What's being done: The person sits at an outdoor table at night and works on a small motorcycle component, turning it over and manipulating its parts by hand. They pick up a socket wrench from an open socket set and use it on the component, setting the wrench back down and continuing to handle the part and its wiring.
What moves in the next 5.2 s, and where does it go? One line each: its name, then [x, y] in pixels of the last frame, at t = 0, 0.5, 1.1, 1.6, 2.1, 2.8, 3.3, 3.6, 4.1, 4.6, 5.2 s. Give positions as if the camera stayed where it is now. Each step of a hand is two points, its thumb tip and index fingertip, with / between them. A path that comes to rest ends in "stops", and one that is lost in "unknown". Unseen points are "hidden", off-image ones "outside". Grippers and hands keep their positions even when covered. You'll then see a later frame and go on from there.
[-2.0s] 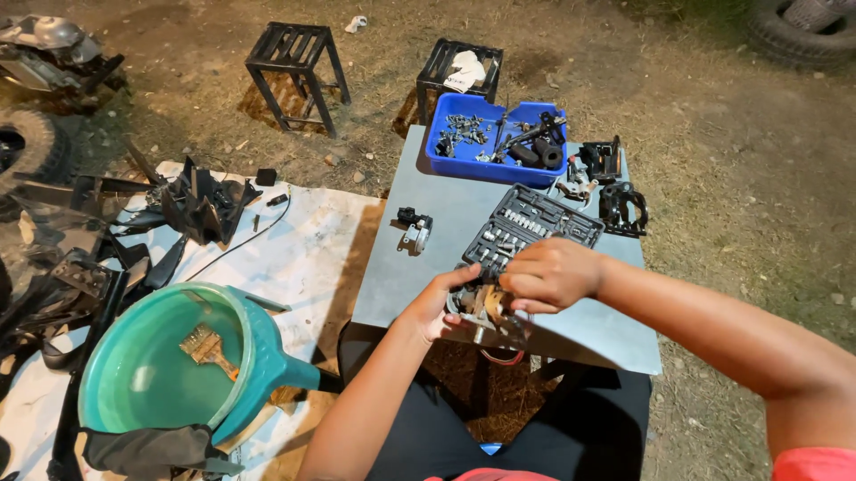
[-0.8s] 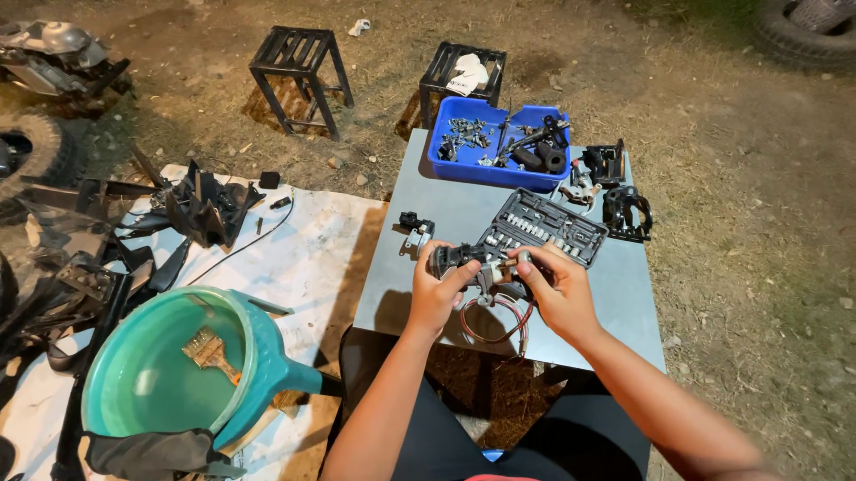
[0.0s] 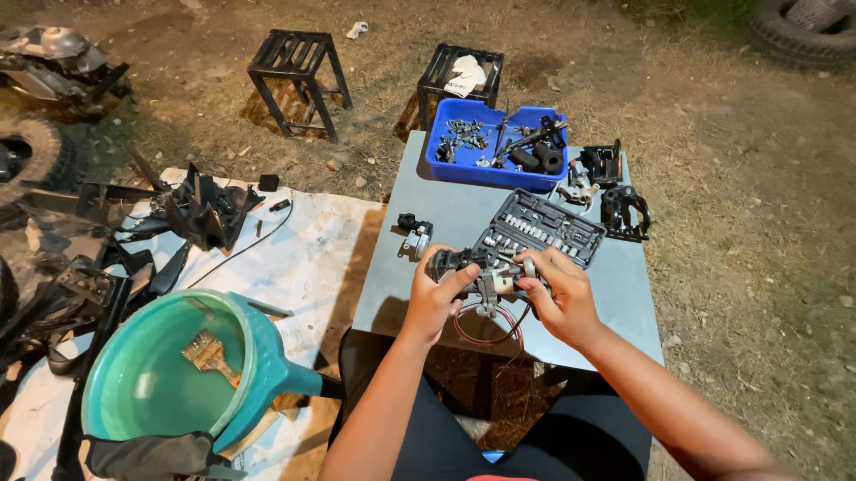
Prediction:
motorcycle ignition switch assembly with red wires: [481, 277] [483, 294] [481, 286] [482, 284] [484, 299] [484, 285] [485, 289] [481, 286] stops
ratchet socket wrench with red and black handle: [532, 281] [533, 283] [534, 284] [532, 287] [537, 238] [539, 279] [538, 259] [535, 279] [535, 280] [534, 234] [533, 278]
left hand: [474, 268]/[456, 261] [471, 265]/[473, 269] [470, 264]/[460, 265] [467, 259]/[461, 259] [476, 265]/[478, 271] [473, 257]/[468, 258] [471, 259]/[467, 264] stops
right hand: [522, 278]/[520, 259] [529, 290]/[521, 270] [528, 302]/[519, 273] [528, 298]/[518, 268] [543, 281]/[528, 275] [533, 298]/[527, 265] [543, 287]/[526, 264] [526, 300]/[519, 273] [529, 304]/[520, 273] [546, 281]/[522, 267] [530, 293]/[516, 262]

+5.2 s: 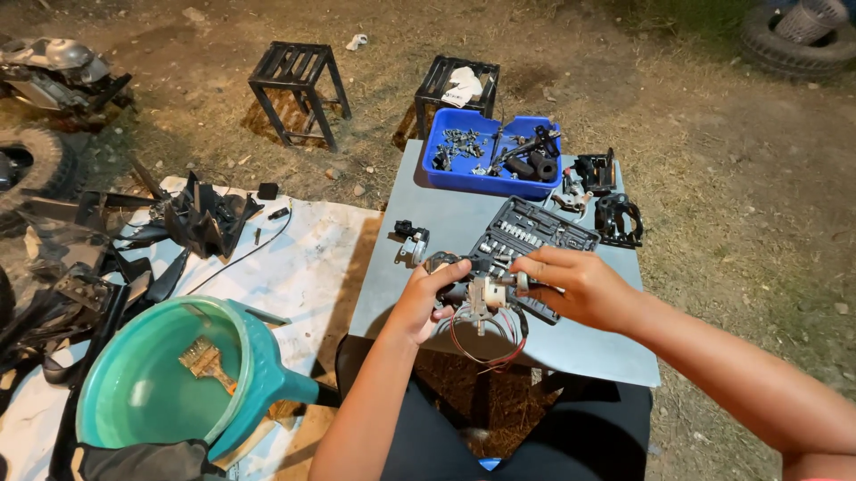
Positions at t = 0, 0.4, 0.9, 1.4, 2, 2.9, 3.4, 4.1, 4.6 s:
ratchet socket wrench with red and black handle: [528, 283] [521, 261] [525, 281] [520, 283] [518, 302] [521, 325] [520, 285] [518, 247] [521, 313]
right hand: [526, 298]/[512, 267] [540, 289]/[511, 274] [518, 299]/[507, 274] [509, 297]/[497, 274] [507, 299]/[498, 276] [507, 299]/[498, 289] [518, 299]/[502, 271] [527, 288]/[504, 269] [511, 304]/[506, 282]

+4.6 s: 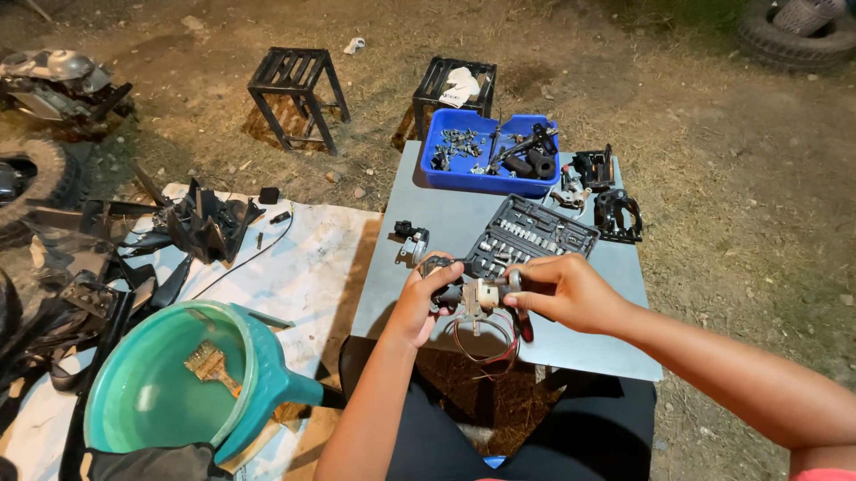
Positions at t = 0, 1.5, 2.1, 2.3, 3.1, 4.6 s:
motorcycle ignition switch assembly with red wires: [468, 291] [441, 285] [440, 288] [440, 287] [436, 286] [425, 286]
ratchet socket wrench with red and black handle: [522, 311] [482, 278] [472, 284] [474, 283] [465, 286] [464, 324]
left hand: [456, 265]/[451, 266] [436, 280]/[429, 269] [436, 278]/[440, 267] [452, 294]/[453, 276] [447, 287]/[445, 281] [434, 286]/[435, 278]
right hand: [512, 302]/[506, 281] [478, 288]/[464, 268] [474, 293]/[462, 273] [477, 294]/[464, 273] [472, 292]/[457, 273] [443, 278]/[455, 277]

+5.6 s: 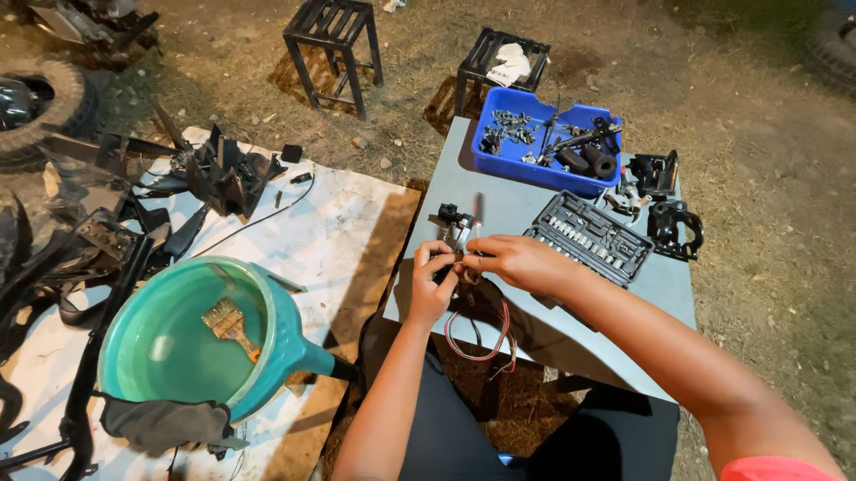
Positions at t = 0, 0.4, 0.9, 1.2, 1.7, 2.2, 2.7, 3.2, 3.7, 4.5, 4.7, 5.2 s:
ratchet socket wrench with red and black handle: [476, 230] [465, 223] [482, 261] [482, 230] [504, 288] [485, 227] [494, 239] [504, 291] [490, 226] [481, 260] [506, 284] [475, 223]
right hand: [492, 268]/[465, 260] [479, 280]/[461, 256] [477, 275]/[474, 254] [498, 264]/[473, 255] [472, 281]/[488, 272] [485, 265]/[470, 254] [492, 265]/[474, 253] [473, 278]/[482, 275] [489, 265]/[475, 257] [484, 268]/[479, 258] [474, 277]/[490, 267] [488, 263]/[471, 253]

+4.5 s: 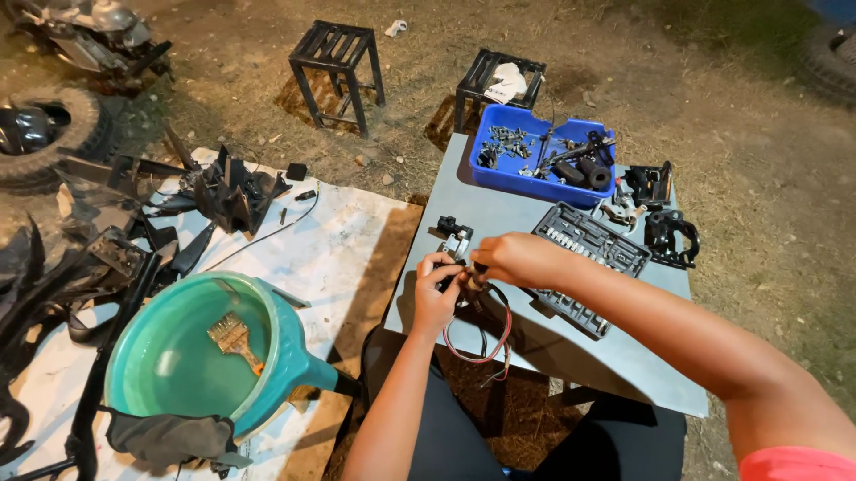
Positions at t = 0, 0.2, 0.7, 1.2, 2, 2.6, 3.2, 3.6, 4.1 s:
ratchet socket wrench with red and black handle: [481, 267] [506, 291] [475, 232] [479, 233] [467, 227] [494, 237] [483, 269] [481, 268] [474, 229]

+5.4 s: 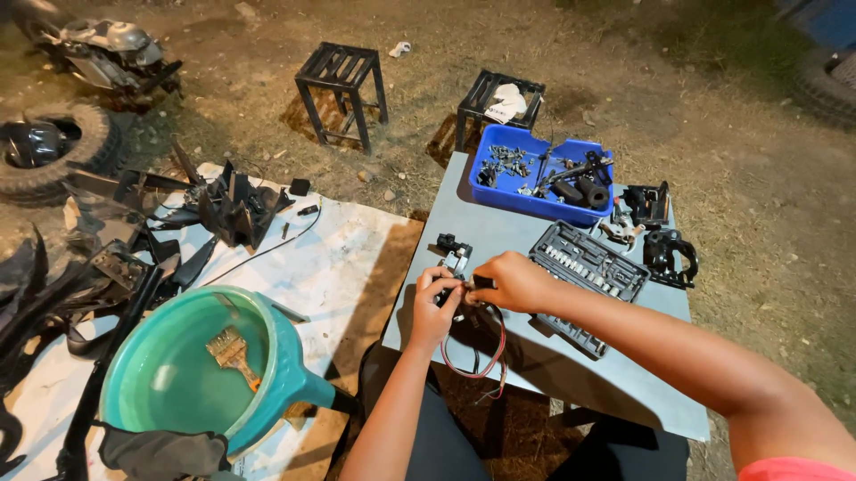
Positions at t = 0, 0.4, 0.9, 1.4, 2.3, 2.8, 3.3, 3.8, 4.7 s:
motorcycle ignition switch assembly with red wires: [452, 291] [453, 291] [453, 292] [454, 293] [459, 293] [470, 298] [465, 295] [462, 294] [464, 300]
ratchet socket wrench with red and black handle: [481, 283] [475, 277] [465, 243] [481, 286] [485, 243] [512, 279] [534, 283] [526, 330] hidden
left hand: [462, 289]/[459, 286] [462, 290]/[458, 288] [464, 291]/[459, 284] [462, 287]/[457, 285] [458, 287]/[457, 283] [475, 293]/[474, 287] [466, 288]/[464, 284] [465, 293]/[462, 285] [431, 268]/[429, 267]
right hand: [471, 302]/[484, 289] [481, 289]/[468, 277] [487, 284]/[464, 281] [472, 303]/[479, 287] [494, 282]/[476, 269] [496, 285]/[498, 267] [531, 255]/[525, 251] [475, 306]/[480, 292] [475, 307]/[479, 292]

